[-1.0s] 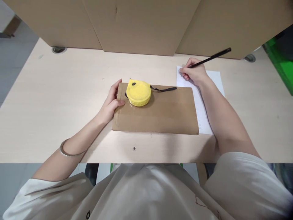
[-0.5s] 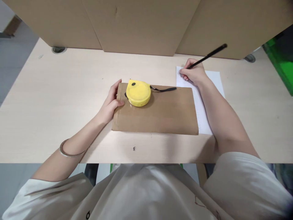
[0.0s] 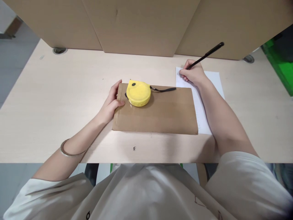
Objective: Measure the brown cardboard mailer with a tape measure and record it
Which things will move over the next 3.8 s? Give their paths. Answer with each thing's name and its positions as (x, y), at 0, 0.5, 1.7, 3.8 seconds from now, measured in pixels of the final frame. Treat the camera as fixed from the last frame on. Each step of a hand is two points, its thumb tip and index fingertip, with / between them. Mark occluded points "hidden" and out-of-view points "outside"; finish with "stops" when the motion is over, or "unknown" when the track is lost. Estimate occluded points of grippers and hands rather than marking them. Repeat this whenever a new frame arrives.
brown cardboard mailer: (156, 109) (156, 109) (158, 107) (164, 103)
yellow tape measure: (138, 94) (138, 94) (239, 69) (212, 39)
black pen: (203, 57) (185, 69) (188, 72) (188, 72)
left hand: (123, 105)/(121, 81) (123, 104)/(122, 82) (113, 96)/(115, 74) (153, 62)/(158, 47)
right hand: (176, 72)/(184, 68) (183, 79)/(191, 78) (231, 65)/(213, 75) (213, 18)/(211, 34)

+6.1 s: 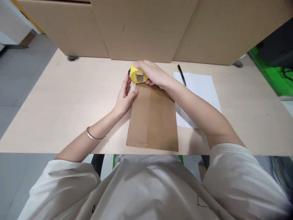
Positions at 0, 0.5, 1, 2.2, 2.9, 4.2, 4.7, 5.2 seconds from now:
yellow tape measure: (139, 74) (152, 73) (185, 76) hidden (178, 69) hidden (127, 84) (173, 84)
left hand: (138, 91)/(133, 74) (137, 91)/(138, 75) (137, 91)/(139, 79) (138, 91)/(133, 74) (126, 140)/(122, 126) (112, 80)/(132, 89) (119, 81)/(129, 90) (126, 87)/(127, 91)
right hand: (129, 64)/(137, 73) (145, 65)/(152, 73) (182, 67)/(184, 76) unknown

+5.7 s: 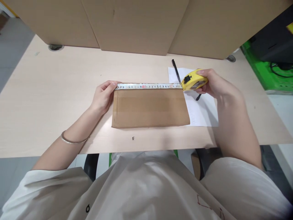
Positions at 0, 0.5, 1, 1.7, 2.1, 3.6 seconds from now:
yellow tape measure: (194, 80) (176, 73) (134, 90) stops
black pen: (176, 71) (176, 71) (176, 71) (176, 62) (195, 66) (192, 64)
left hand: (119, 80)/(120, 85) (118, 78)/(119, 86) (109, 71)/(122, 86) (102, 68)/(122, 87) (108, 69)/(122, 87) (106, 70)/(121, 88)
right hand: (193, 75)/(191, 81) (172, 73)/(176, 73) (132, 103)/(126, 85) (174, 70)/(178, 77) (169, 75)/(176, 70) (171, 77)/(176, 72)

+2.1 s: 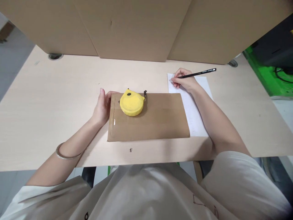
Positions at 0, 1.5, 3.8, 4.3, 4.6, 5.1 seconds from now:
brown cardboard mailer: (148, 116) (148, 116) (144, 101) (149, 110) stops
yellow tape measure: (132, 103) (132, 103) (241, 65) (170, 59) (174, 51) (140, 47)
black pen: (195, 75) (192, 73) hidden hidden (172, 86) (172, 86)
right hand: (169, 82)/(176, 77) (171, 84)/(176, 79) (244, 45)/(205, 69) (171, 43)/(157, 62) (177, 33)/(168, 51) (124, 35)/(129, 41)

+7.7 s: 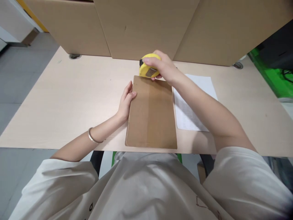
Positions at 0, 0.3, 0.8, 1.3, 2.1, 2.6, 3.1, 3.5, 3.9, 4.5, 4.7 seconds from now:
brown cardboard mailer: (152, 111) (151, 113) (151, 113) (151, 113) (151, 113) (151, 113) (151, 113) (151, 112) (153, 104) stops
yellow tape measure: (150, 66) (138, 71) (147, 74) (172, 72) (184, 79) (174, 72) (147, 73) (170, 71) (204, 73) (211, 89) (170, 74)
left hand: (136, 93)/(136, 82) (134, 90)/(133, 78) (132, 76)/(133, 83) (137, 77)/(138, 82) (137, 77)/(140, 82) (137, 77)/(137, 78) (127, 81)/(130, 84) (122, 138)/(121, 123) (107, 93)/(121, 94) (120, 73)/(127, 79) (115, 75)/(128, 82)
right hand: (141, 63)/(149, 62) (129, 68)/(139, 67) (137, 71)/(148, 71) (162, 66)/(171, 69) (174, 74)/(181, 76) (161, 68)/(170, 70) (138, 68)/(144, 75) (171, 56)/(169, 65) (211, 60)/(201, 69) (211, 82)/(205, 83) (166, 66)/(168, 68)

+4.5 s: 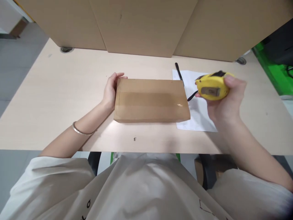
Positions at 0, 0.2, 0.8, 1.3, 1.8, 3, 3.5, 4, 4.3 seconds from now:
yellow tape measure: (213, 86) (170, 69) (115, 72) (125, 72) (198, 63) (164, 71) (136, 83) stops
black pen: (179, 73) (179, 73) (179, 73) (179, 73) (179, 73) (179, 73) (179, 73) (178, 72) (184, 62)
left hand: (115, 69)/(123, 75) (110, 70)/(124, 79) (112, 72)/(123, 77) (119, 74)/(121, 81) (121, 80)/(123, 82) (120, 78)/(122, 82) (109, 67)/(124, 80) (111, 69)/(124, 82) (114, 71)/(124, 80)
right hand: (214, 79)/(207, 80) (165, 61)/(168, 63) (100, 70)/(114, 69) (109, 70)/(122, 73) (189, 60)/(187, 66) (161, 73)/(163, 69) (130, 95)/(123, 73) (181, 75)/(188, 82) (181, 71)/(183, 78)

